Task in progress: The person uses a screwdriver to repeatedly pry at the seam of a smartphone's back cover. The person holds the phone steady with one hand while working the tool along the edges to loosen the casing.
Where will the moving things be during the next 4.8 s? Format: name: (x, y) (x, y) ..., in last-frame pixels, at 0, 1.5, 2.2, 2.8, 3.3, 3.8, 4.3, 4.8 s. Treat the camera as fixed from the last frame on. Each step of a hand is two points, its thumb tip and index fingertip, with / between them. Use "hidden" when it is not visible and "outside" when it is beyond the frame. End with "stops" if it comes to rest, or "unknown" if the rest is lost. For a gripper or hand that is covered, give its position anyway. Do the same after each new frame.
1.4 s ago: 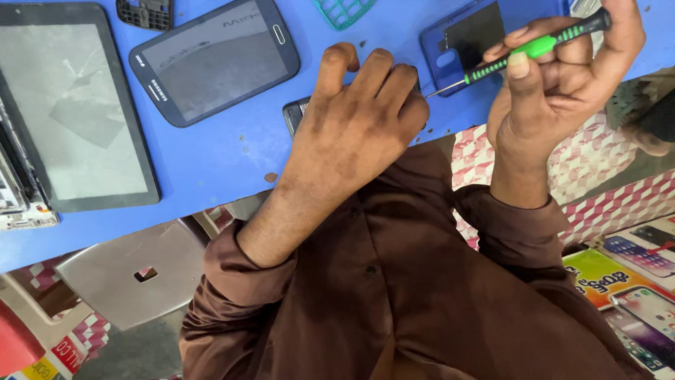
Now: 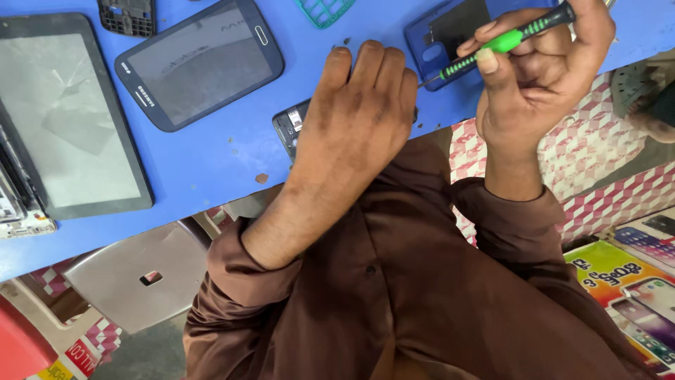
green and black screwdriver: (500, 44) (502, 47) (498, 52) (517, 55) (484, 128) (457, 132) (434, 135) (430, 130)
left hand: (397, 93)/(379, 94) (327, 52)/(319, 56) (326, 44)/(323, 54) (329, 156)/(289, 117) (319, 181)/(285, 119) (312, 179)/(281, 116) stops
right hand: (479, 50)/outside (484, 57)/(566, 7) (481, 63)/(565, 13) (512, 51)/(598, 8) (482, 126)/(570, 113) (450, 135)/(523, 123) (419, 128)/(468, 128) (413, 137)/(459, 121)

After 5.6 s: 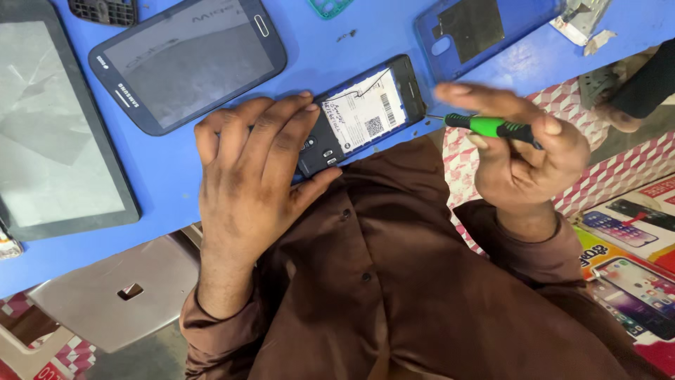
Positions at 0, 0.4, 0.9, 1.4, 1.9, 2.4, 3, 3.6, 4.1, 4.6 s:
green and black screwdriver: (483, 126) (480, 124) (487, 114) (506, 108) (497, 117) (496, 120) (537, 101) (552, 79) (538, 49) (539, 45)
left hand: (334, 173)/(306, 112) (332, 174)/(306, 111) (334, 173)/(308, 111) (334, 174)/(308, 111) (334, 174)/(306, 112) (360, 166)/(333, 112) (418, 110)/(424, 102) (417, 110)/(415, 118) (348, 27)/(350, 29) (334, 68)/(322, 58)
right hand: (455, 135)/(519, 120) (456, 135)/(517, 114) (462, 136)/(549, 82) (482, 134)/(574, 89) (485, 137)/(575, 96) (480, 135)/(571, 101) (526, 107)/(639, 69) (548, 83)/(646, 41) (544, 46)/outside (552, 50)/outside

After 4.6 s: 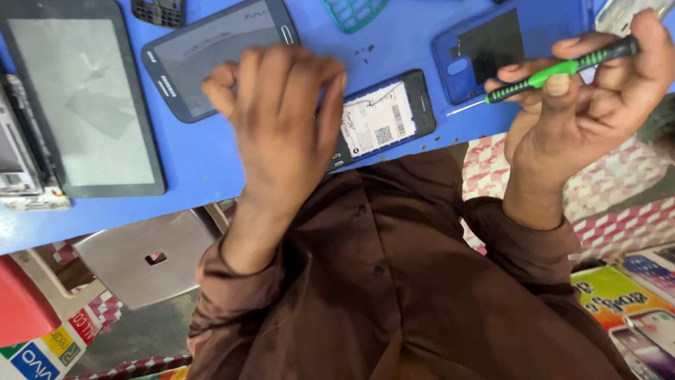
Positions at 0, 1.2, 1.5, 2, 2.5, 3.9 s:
green and black screwdriver: (546, 77) (476, 131) (467, 139) (464, 140) (463, 145) (465, 136)
left hand: (343, 84)/(331, 75) (328, 174)/(303, 106) (327, 173)/(304, 107) stops
right hand: (558, 82)/(636, 38) (480, 141)/(552, 130) (458, 150)/(532, 137) (457, 153)/(531, 144) (467, 165)/(519, 135) (473, 136)/(487, 131)

